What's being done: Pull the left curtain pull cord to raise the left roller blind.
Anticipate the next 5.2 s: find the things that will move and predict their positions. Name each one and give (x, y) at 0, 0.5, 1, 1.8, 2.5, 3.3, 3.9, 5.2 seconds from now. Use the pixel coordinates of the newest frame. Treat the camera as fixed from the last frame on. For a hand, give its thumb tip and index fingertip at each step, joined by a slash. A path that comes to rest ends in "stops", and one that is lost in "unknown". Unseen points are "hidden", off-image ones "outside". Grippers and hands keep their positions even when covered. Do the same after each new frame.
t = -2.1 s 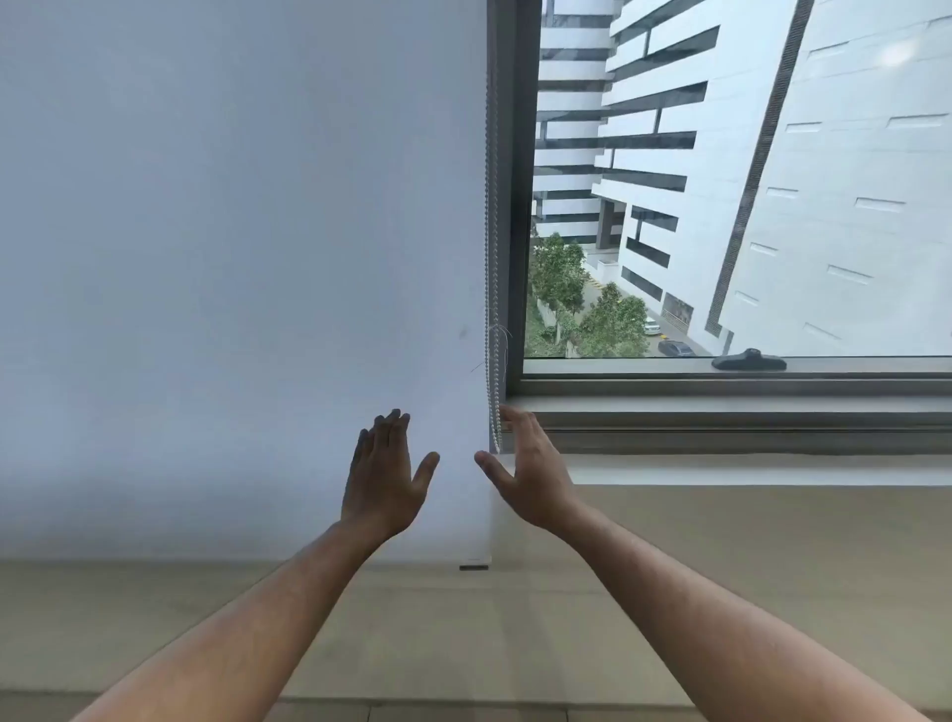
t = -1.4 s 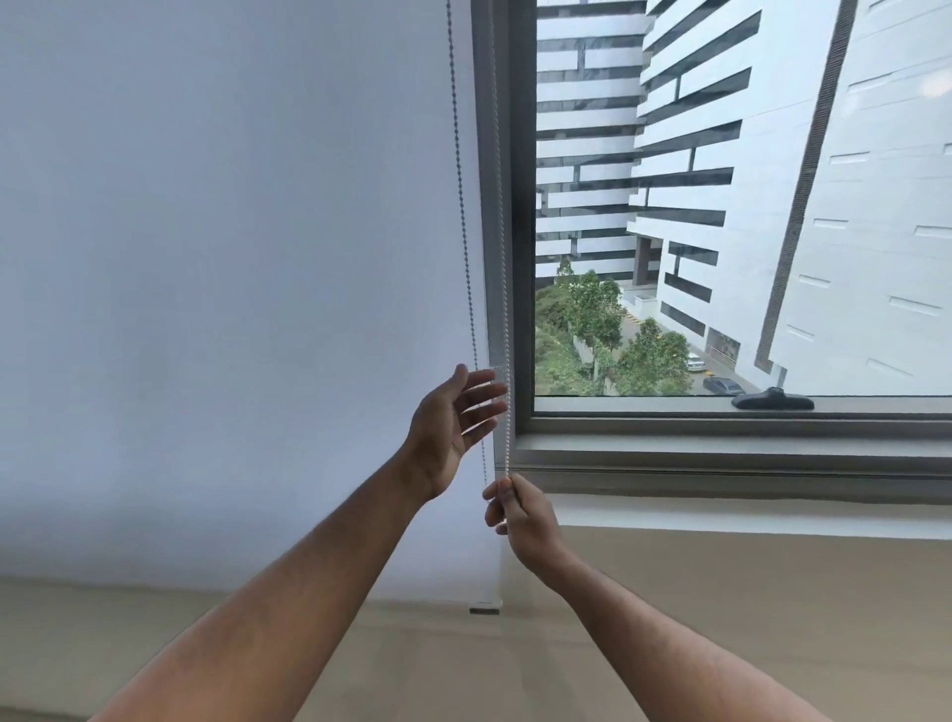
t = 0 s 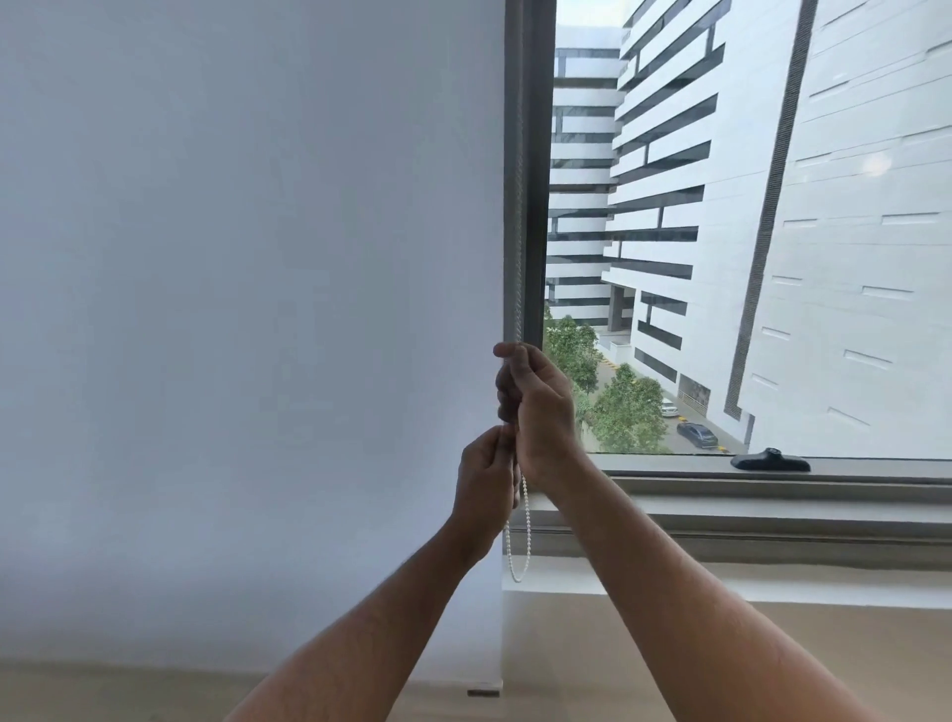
white beaded pull cord: (516, 372) (520, 365) (525, 356) (531, 337) (494, 328) (487, 328) (516, 330) (518, 330)
light grey roller blind: (250, 339) (242, 346) (241, 344) (234, 328) (234, 328) (216, 320) (204, 316) (196, 267)
left hand: (508, 437)/(521, 462) (512, 452)/(526, 467) (506, 498)/(520, 512) (504, 288)/(510, 352) (492, 356)/(496, 409) (480, 458)/(476, 506) (492, 339)/(520, 358) (524, 420)/(523, 466)
right hand: (515, 356)/(495, 352) (514, 360)/(496, 370) (515, 409)/(494, 420) (517, 437)/(504, 444) (552, 419)/(530, 394) (478, 368)/(463, 387) (510, 382)/(490, 396) (525, 317)/(486, 320)

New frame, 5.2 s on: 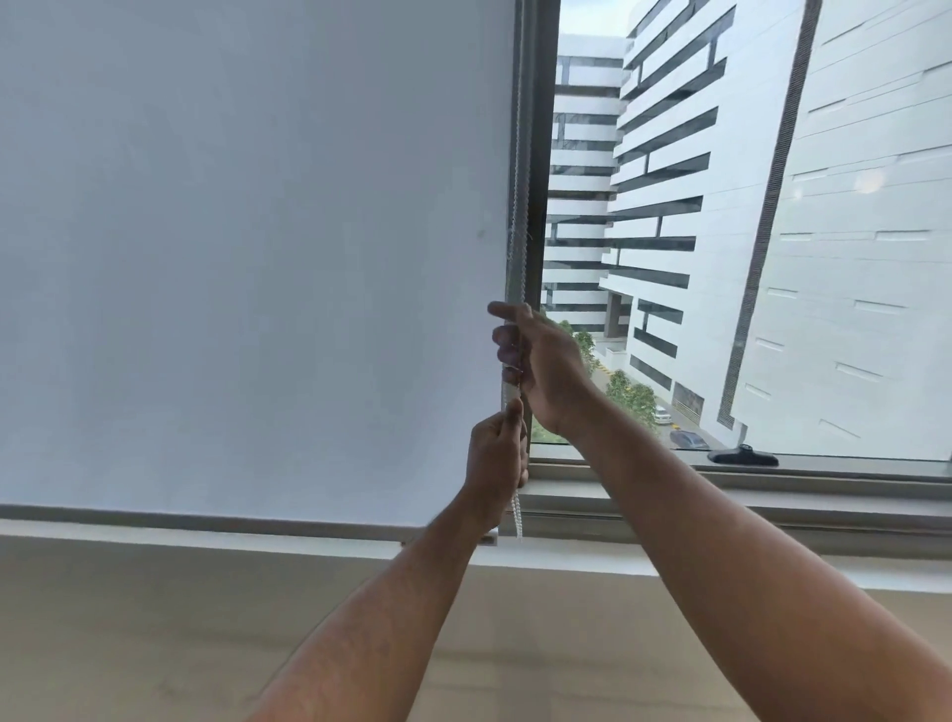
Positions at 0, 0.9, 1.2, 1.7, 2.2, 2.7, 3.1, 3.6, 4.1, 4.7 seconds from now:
white beaded pull cord: (515, 327) (509, 355) (513, 297) (519, 310) (522, 314) (505, 308) (498, 301) (523, 286) (528, 319) (516, 284)
light grey roller blind: (253, 265) (262, 246) (252, 244) (246, 230) (250, 227) (248, 217) (245, 195) (252, 164) (253, 148) (236, 147)
left hand: (518, 404)/(516, 440) (498, 273)/(541, 302) (508, 278)/(517, 337) (509, 343)/(540, 389) (517, 364)/(520, 415) (467, 328)/(502, 343) (494, 203)/(508, 245) (508, 276)/(518, 334) (520, 350)/(519, 399) (437, 318)/(517, 345)
right hand: (521, 315)/(488, 317) (503, 440)/(494, 456) (502, 442)/(495, 462) (531, 382)/(520, 366) (526, 266)/(510, 274) (511, 335)/(497, 350) (500, 393)/(494, 412) (523, 418)/(505, 429) (534, 234)/(504, 233) (516, 269)/(499, 287)

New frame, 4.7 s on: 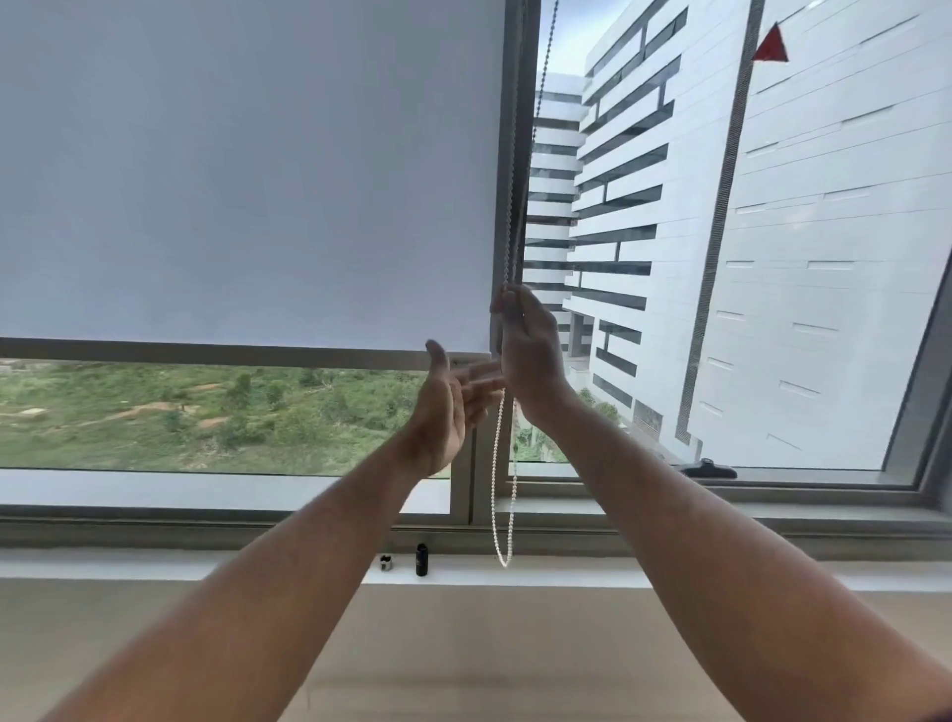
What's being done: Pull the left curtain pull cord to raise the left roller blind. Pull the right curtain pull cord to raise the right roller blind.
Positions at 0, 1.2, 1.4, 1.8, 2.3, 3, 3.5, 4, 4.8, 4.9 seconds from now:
white beaded pull cord: (509, 313) (511, 269) (523, 254) (521, 236) (490, 207) (529, 179) (530, 161) (531, 146) (506, 177) (512, 172)
light grey roller blind: (248, 182) (216, 87) (207, 61) (173, 7) outside outside outside outside outside outside
left hand: (432, 343)/(506, 369) (512, 250)/(538, 293) (523, 266)/(536, 320) (515, 266)/(509, 321) (473, 76)/(512, 112) (518, 5)/(527, 67) (533, 119)/(571, 154) (530, 154)/(532, 207) (519, 28)/(530, 44) outside/(539, 11)
right hand: (508, 299)/(493, 315) (538, 249)/(515, 236) (538, 138)/(511, 136) (531, 140)/(508, 156) (507, 167)/(481, 182) (531, 228)/(503, 239) (556, 100)/(535, 104) (551, 42)/(530, 14) (512, 165)/(493, 177) (506, 163)/(489, 177)

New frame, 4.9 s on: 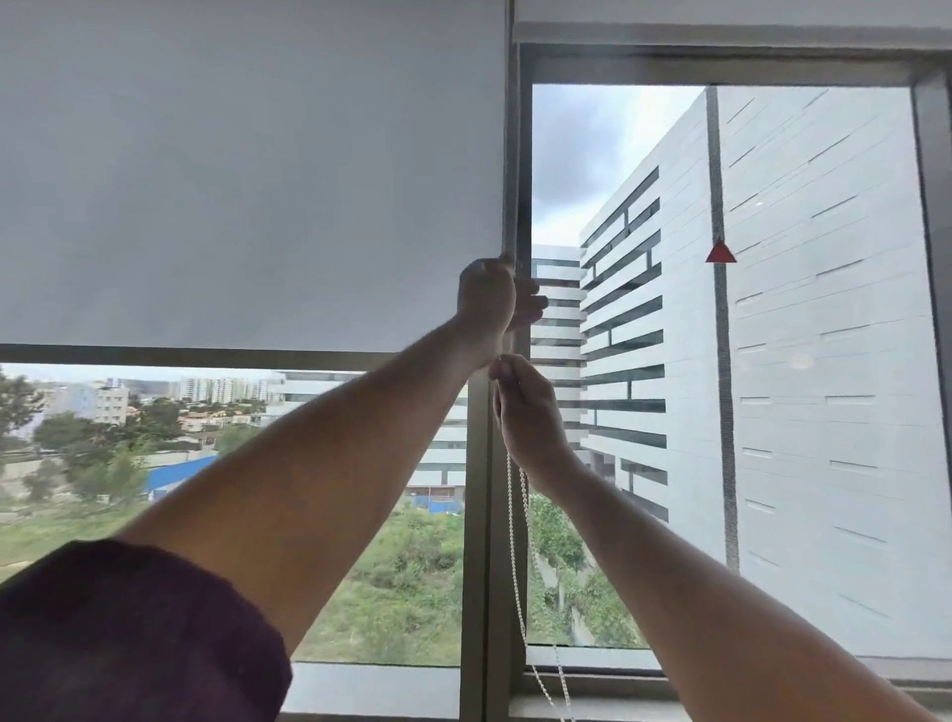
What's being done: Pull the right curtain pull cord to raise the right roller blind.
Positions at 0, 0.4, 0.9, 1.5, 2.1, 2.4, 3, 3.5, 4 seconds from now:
white beaded pull cord: (507, 380) (524, 376) (518, 370) (522, 384) (515, 337) (517, 334) (533, 334) (543, 360) (517, 324)
light grey roller blind: (251, 183) (242, 168) (244, 144) (244, 145) (237, 85) (238, 47) (242, 24) (247, 15) (252, 29)
left hand: (507, 259)/(522, 273) (520, 289)/(516, 320) (523, 385)/(536, 413) (527, 404)/(537, 447) (490, 208)/(524, 241) (498, 193)/(515, 252) (539, 361)/(548, 391) (541, 401)/(544, 433) (481, 318)/(513, 344)
right hand: (503, 371)/(488, 386) (529, 404)/(521, 423) (543, 330)/(517, 334) (519, 292)/(498, 289) (521, 347)/(503, 358) (526, 368)/(514, 383) (580, 319)/(559, 300) (544, 276)/(520, 271) (527, 306)/(509, 313)

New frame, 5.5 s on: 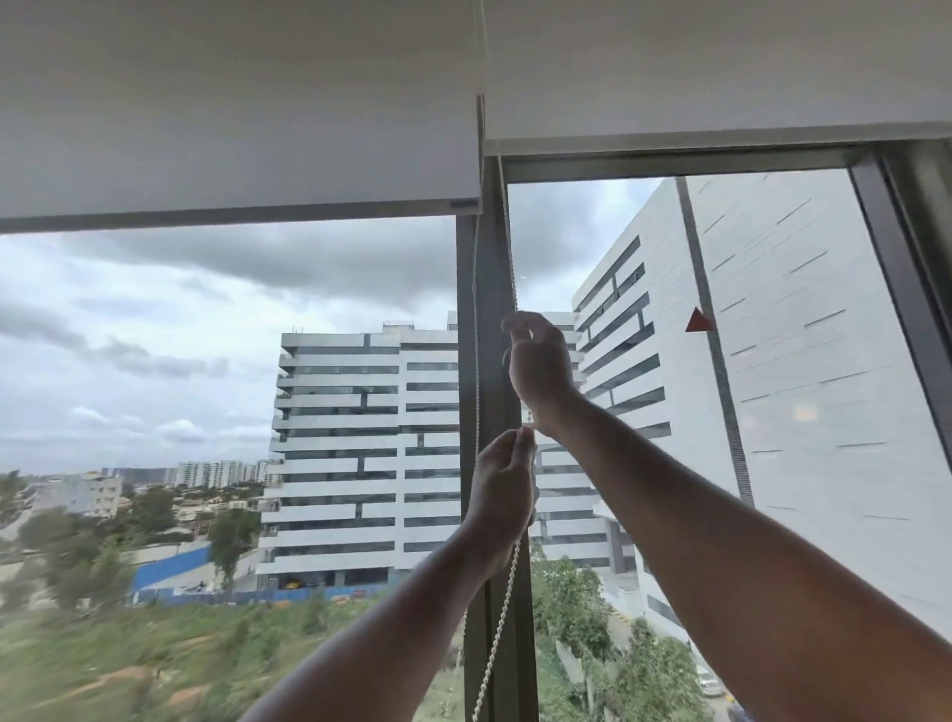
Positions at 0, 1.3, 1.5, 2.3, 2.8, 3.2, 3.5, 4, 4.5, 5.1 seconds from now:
white beaded pull cord: (525, 417) (504, 396) (490, 358) (504, 381) (497, 391) (496, 391) (508, 434) (518, 558) (504, 615) (507, 639)
light grey roller blind: (240, 112) (239, 49) (248, 50) (231, 49) (208, 39) (219, 61) (219, 61) hidden hidden hidden
left hand: (528, 429)/(540, 463) (499, 327)/(507, 354) (492, 354)/(508, 376) (506, 370)/(532, 408) (500, 396)/(520, 430) (498, 400)/(513, 434) (523, 461)/(523, 499) (539, 656)/(536, 691) outside outside
right hand: (520, 332)/(494, 325) (517, 441)/(504, 454) (529, 432)/(503, 414) (510, 332)/(484, 311) (501, 355)/(478, 331) (499, 353)/(475, 335) (491, 389)/(476, 379) (510, 570)/(496, 563) outside outside

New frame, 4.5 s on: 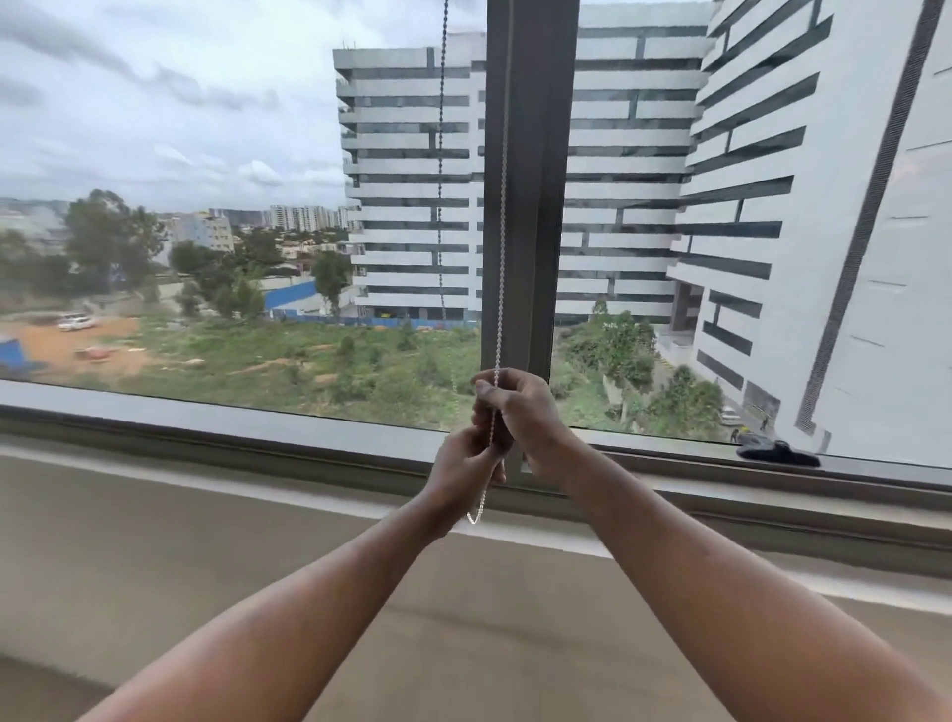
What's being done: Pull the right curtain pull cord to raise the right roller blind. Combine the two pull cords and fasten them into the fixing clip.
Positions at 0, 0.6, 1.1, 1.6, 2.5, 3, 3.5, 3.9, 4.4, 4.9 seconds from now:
white beaded pull cord: (498, 283) (509, 315) (478, 323) (462, 338) (447, 340) (442, 361) (451, 364) (442, 363) (446, 373) (424, 371)
black cord clip: (448, 505) (448, 505) (448, 505) (448, 505) (448, 496) (446, 486) (449, 488) (448, 478) stops
left hand: (516, 433)/(506, 460) (513, 510)/(516, 518) (478, 480)/(470, 488) (447, 454)/(442, 459) (431, 453)/(433, 449) (437, 461)/(437, 457) (443, 466)/(443, 462) (440, 467)/(440, 463) (443, 468)/(462, 463) (439, 460)/(459, 460)
right hand: (478, 390)/(472, 387) (481, 464)/(478, 463) (481, 440)/(480, 441) (455, 512)/(467, 505) (435, 506)/(441, 498) (433, 496)/(439, 483) (432, 496)/(444, 489) (432, 479)/(446, 479) (438, 483)/(443, 471) (459, 450)/(454, 452)

